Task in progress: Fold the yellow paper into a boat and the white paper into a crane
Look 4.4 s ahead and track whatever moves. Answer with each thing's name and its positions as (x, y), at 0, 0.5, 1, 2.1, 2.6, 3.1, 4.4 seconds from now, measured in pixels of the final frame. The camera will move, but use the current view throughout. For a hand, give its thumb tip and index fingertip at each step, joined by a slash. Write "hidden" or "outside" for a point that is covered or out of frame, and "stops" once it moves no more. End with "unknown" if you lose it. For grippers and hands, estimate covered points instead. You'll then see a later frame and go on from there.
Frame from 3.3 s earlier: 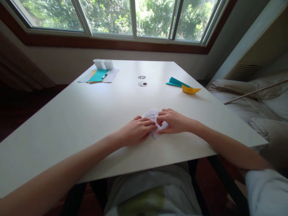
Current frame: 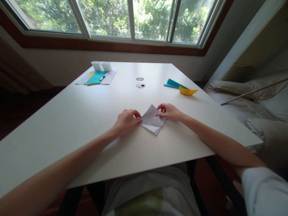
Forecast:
white folded origami paper: (153, 119) (152, 120) (151, 119) (147, 114) (148, 118) (146, 122) (148, 121)
left hand: (141, 120)/(140, 119) (141, 120)/(140, 117) (139, 121)/(139, 119) (135, 113)/(137, 109) (135, 120)/(141, 119) (137, 128)/(141, 128) (138, 126)/(145, 121)
right hand: (157, 116)/(157, 111) (157, 116)/(158, 112) (157, 117)/(158, 113) (158, 109)/(161, 108) (158, 118)/(156, 120) (156, 127)/(152, 123) (161, 123)/(151, 119)

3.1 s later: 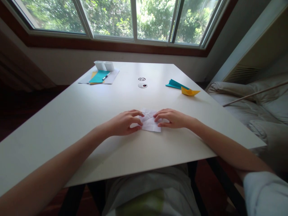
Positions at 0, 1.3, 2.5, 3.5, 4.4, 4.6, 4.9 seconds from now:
white folded origami paper: (149, 122) (150, 122) (153, 124) (152, 124) (150, 125) (156, 129) (157, 127)
left hand: (140, 128)/(144, 128) (141, 126)/(148, 121) (150, 130)/(154, 124) (150, 130)/(153, 124) (144, 124)/(147, 125) (148, 129)/(152, 130) (148, 129)/(152, 126)
right hand: (159, 127)/(155, 123) (164, 123)/(154, 119) (158, 116)/(158, 115) (155, 136)/(155, 124) (156, 124)/(154, 120) (156, 126)/(152, 117) (157, 124)/(151, 114)

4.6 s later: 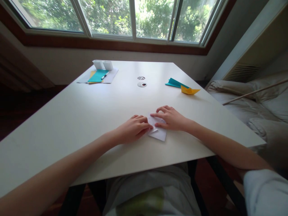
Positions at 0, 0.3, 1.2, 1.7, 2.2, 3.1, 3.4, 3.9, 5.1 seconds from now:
left hand: (147, 129)/(151, 130) (147, 128)/(151, 125) (152, 129)/(149, 120) (155, 129)/(149, 120) (154, 129)/(148, 120) (154, 129)/(152, 118) (154, 129)/(152, 119) (154, 129)/(151, 118) (146, 127)/(149, 116)
right hand: (156, 125)/(151, 116) (156, 123)/(151, 113) (155, 116)/(159, 114) (156, 115)/(158, 113) (163, 123)/(157, 123) (156, 116)/(156, 115) (158, 119)/(160, 114) (162, 122)/(162, 116) (157, 124)/(151, 123)

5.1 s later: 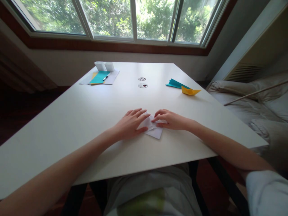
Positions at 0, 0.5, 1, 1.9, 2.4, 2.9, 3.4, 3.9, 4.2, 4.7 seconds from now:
white folded origami paper: (152, 127) (151, 127) (152, 127) (151, 127) (151, 127) (149, 122) stops
left hand: (147, 128)/(150, 117) (146, 128)/(149, 123) (146, 129)/(149, 119) (144, 127)/(147, 126) (145, 136)/(148, 133) (146, 133)/(148, 131) (146, 123)/(147, 121) (146, 125)/(149, 127) (146, 130)/(149, 129) (146, 131)/(150, 130)
right hand: (158, 125)/(152, 124) (157, 127)/(152, 122) (157, 131)/(149, 115) (156, 132)/(152, 122) (159, 137)/(154, 129) (156, 129)/(153, 128) (154, 123)/(156, 124) (154, 123)/(155, 121) (154, 123)/(153, 123) (153, 125)/(153, 124)

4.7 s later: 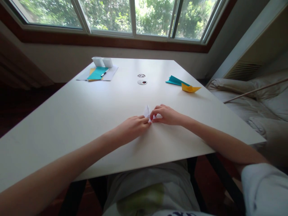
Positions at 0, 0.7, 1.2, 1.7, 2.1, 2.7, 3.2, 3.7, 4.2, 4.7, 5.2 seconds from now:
left hand: (145, 127)/(149, 126) (141, 129)/(145, 130) (141, 130)/(145, 127) (139, 129)/(143, 130) (139, 129)/(146, 127) (138, 125)/(146, 123) (138, 115)/(144, 116) (140, 118)/(141, 119) (141, 122)/(141, 119) (142, 122)/(144, 109) (135, 114)/(138, 103)
right hand: (153, 121)/(152, 120) (154, 121)/(152, 120) (159, 121)/(153, 119) (161, 121)/(150, 117) (161, 120)/(149, 116) (159, 119)/(150, 115) (156, 118)/(150, 113) (158, 123)/(152, 125) (156, 125)/(151, 122) (154, 119)/(149, 110) (158, 113)/(153, 109)

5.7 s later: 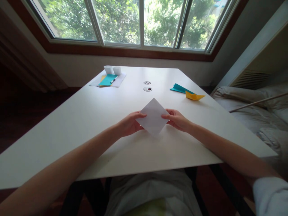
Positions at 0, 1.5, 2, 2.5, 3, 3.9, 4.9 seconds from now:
white folded origami paper: (153, 118) (155, 119) (154, 120) (153, 120) (154, 121) (155, 124) (156, 124)
left hand: (147, 115)/(152, 114) (145, 117)/(148, 117) (143, 121)/(151, 122) (144, 120)/(148, 121) (152, 133)/(152, 120) (149, 134)/(151, 123) (150, 131)/(150, 123)
right hand: (162, 116)/(159, 115) (164, 118)/(162, 110) (167, 116)/(163, 113) (167, 121)/(162, 117) (165, 129)/(165, 127) (166, 130)/(162, 125) (166, 118)/(165, 120)

